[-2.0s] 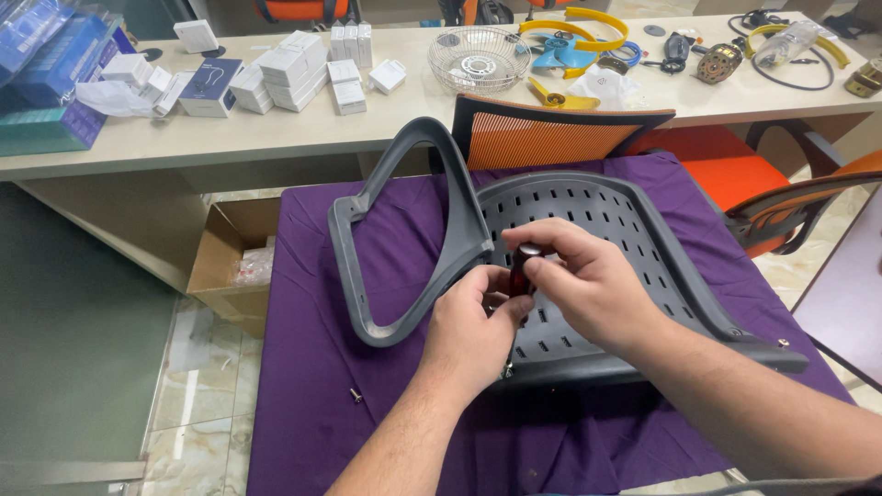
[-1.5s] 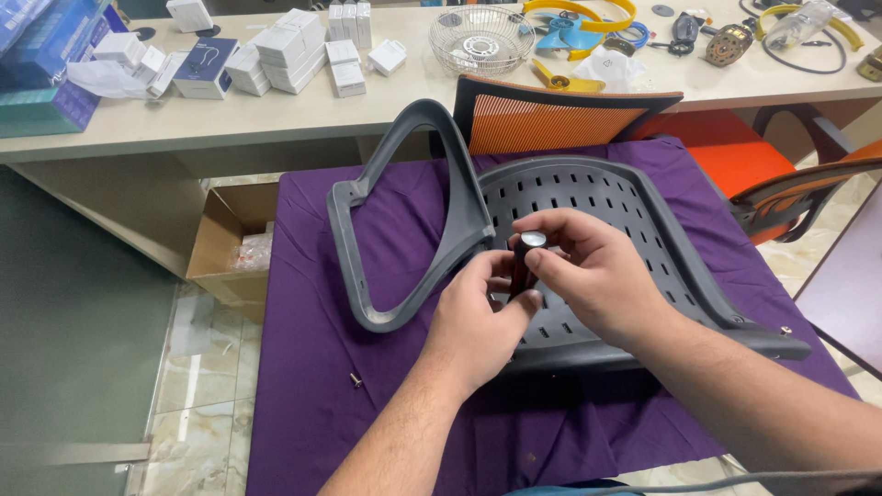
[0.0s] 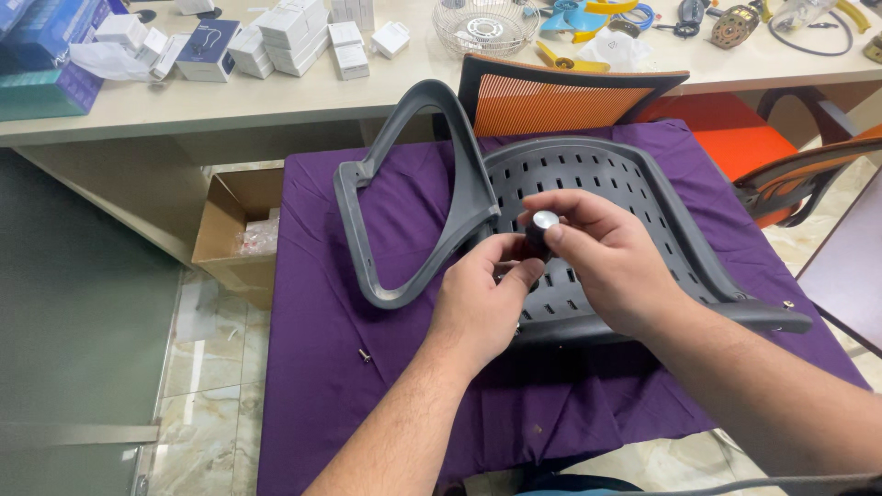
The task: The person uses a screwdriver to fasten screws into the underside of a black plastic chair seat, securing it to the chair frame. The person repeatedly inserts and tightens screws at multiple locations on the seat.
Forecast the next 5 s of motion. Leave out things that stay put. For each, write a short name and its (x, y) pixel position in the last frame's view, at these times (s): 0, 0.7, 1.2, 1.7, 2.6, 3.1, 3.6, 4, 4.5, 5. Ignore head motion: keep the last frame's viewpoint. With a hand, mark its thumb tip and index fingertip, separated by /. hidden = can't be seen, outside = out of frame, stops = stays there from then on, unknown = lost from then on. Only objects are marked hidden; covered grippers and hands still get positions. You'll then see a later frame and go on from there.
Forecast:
dark red screwdriver with silver cap: (539, 237) (535, 241) (531, 248) (536, 236) (546, 243) (543, 243) (552, 251) (547, 248) (544, 245) (540, 249)
left hand: (536, 267)/(533, 251) (544, 267)/(532, 247) (554, 263)/(529, 238) (548, 261)/(534, 239) (564, 267)/(546, 239) (553, 270)/(540, 248) (560, 275)/(546, 244) (554, 277)/(540, 255) (548, 262)/(546, 240) (553, 273)/(536, 256)
right hand: (553, 232)/(532, 208) (554, 234)/(530, 212) (543, 232)/(526, 218) (538, 235)/(524, 212) (552, 243)/(532, 220) (556, 246)/(534, 220) (551, 243)/(535, 228) (546, 246)/(539, 226) (562, 243)/(537, 218) (542, 249)/(535, 228)

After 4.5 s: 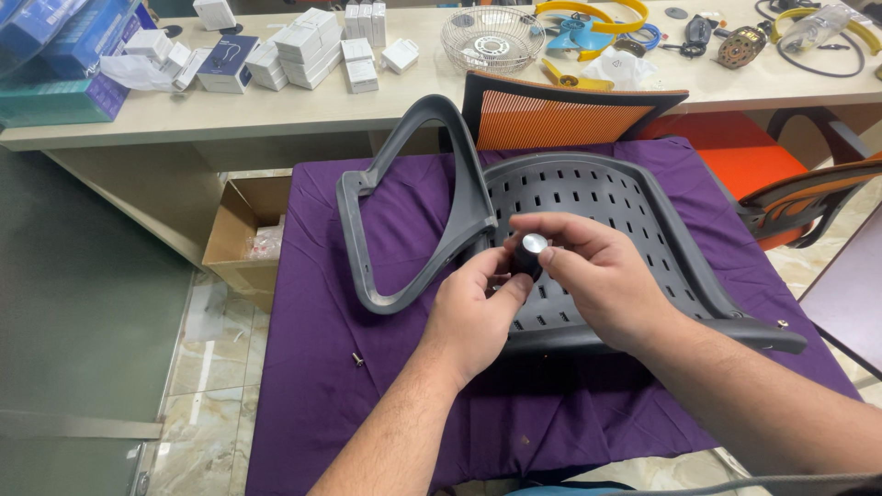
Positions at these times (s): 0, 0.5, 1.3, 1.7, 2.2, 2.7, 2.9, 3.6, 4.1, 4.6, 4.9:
dark red screwdriver with silver cap: (528, 258) (525, 262) (523, 262) (524, 262) (529, 265) (527, 263) (527, 268) (515, 271) (525, 275) (520, 269) (521, 268)
left hand: (530, 274)/(531, 253) (536, 286)/(522, 269) (534, 284)/(524, 262) (534, 283)/(527, 260) (541, 290)/(525, 269) (527, 283)/(525, 256) (535, 294)/(521, 273) (532, 291)/(519, 270) (545, 301)/(525, 268) (538, 295)/(515, 275) (537, 296)/(516, 275)
right hand: (546, 256)/(522, 232) (526, 262)/(522, 241) (543, 261)/(521, 232) (539, 261)/(517, 245) (530, 260)/(524, 241) (535, 263)/(510, 235) (525, 266)/(516, 246) (520, 274)/(515, 249) (531, 274)/(503, 254) (524, 278)/(518, 247) (520, 272)/(515, 247)

